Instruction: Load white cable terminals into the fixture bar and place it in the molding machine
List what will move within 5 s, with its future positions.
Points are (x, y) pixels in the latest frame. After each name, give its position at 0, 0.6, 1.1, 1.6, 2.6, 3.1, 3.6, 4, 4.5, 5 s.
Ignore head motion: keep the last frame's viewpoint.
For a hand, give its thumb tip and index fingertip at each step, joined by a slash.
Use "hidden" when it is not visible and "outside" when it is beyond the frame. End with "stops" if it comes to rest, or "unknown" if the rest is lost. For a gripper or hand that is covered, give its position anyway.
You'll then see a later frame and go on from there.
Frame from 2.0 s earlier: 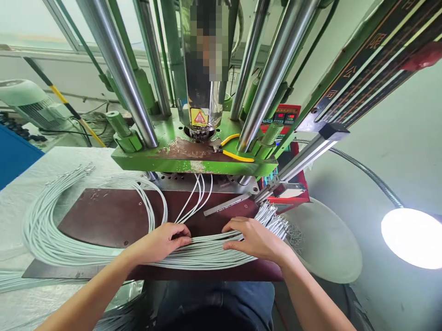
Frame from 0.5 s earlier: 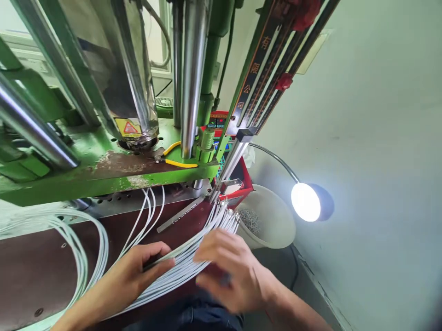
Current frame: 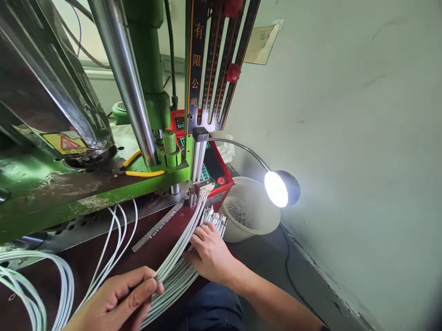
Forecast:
metal fixture bar: (158, 226) (158, 226) (158, 226) (157, 231) (175, 244) (179, 244) (179, 245) (176, 248) stops
bunch of white cables with metal terminals: (175, 273) (198, 273) (200, 305) (179, 311) (187, 316) (195, 309) (189, 315) stops
right hand: (180, 264)/(183, 249) (183, 250)/(171, 268) (174, 287)/(157, 277) (164, 230)/(163, 224) (180, 249)/(170, 241) (186, 245)/(176, 237) (186, 246)/(176, 238) (184, 249)/(174, 241) (186, 250)/(175, 244) (187, 251)/(175, 244)

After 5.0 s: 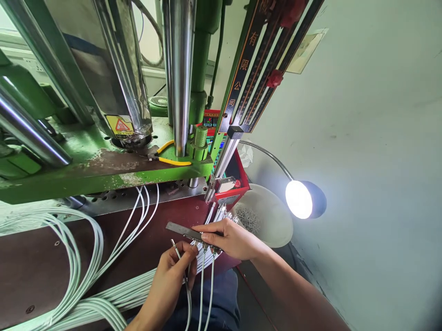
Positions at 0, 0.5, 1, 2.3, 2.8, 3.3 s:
metal fixture bar: (193, 234) (198, 231) (198, 230) (195, 231) (187, 225) (167, 229)
bunch of white cables with metal terminals: (200, 294) (202, 286) (201, 283) (201, 278) (194, 271) (186, 264)
left hand: (199, 245)/(193, 263) (196, 244)/(196, 249) (194, 241)/(192, 254) (203, 262)/(202, 280) (198, 274)/(197, 299) (130, 193)/(124, 193)
right hand: (202, 239)/(190, 230) (207, 235)/(196, 226) (206, 233)/(196, 224) (204, 234)/(191, 228) (193, 234)/(183, 225) (177, 230)/(173, 229)

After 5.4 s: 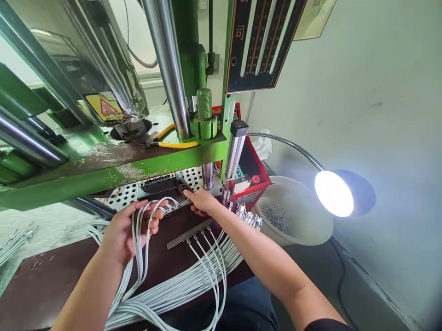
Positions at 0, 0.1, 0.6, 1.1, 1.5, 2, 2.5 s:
metal fixture bar: (175, 207) (173, 209) (157, 222) (160, 215) (158, 220) (160, 215) (168, 211)
bunch of white cables with molded plugs: (140, 234) (148, 240) (167, 271) (166, 272) (175, 260) outside (112, 244)
left hand: (150, 209)/(166, 203) (156, 217)/(172, 211) (167, 249)/(181, 244) (155, 254)/(174, 247) (186, 244)/(195, 264) outside/(6, 264) (137, 248)/(128, 274)
right hand: (183, 194)/(189, 206) (180, 203)/(185, 209) (175, 213)/(176, 213) (175, 210)/(176, 211) (176, 210)/(176, 212) (176, 215)/(177, 215) (178, 215)/(180, 212)

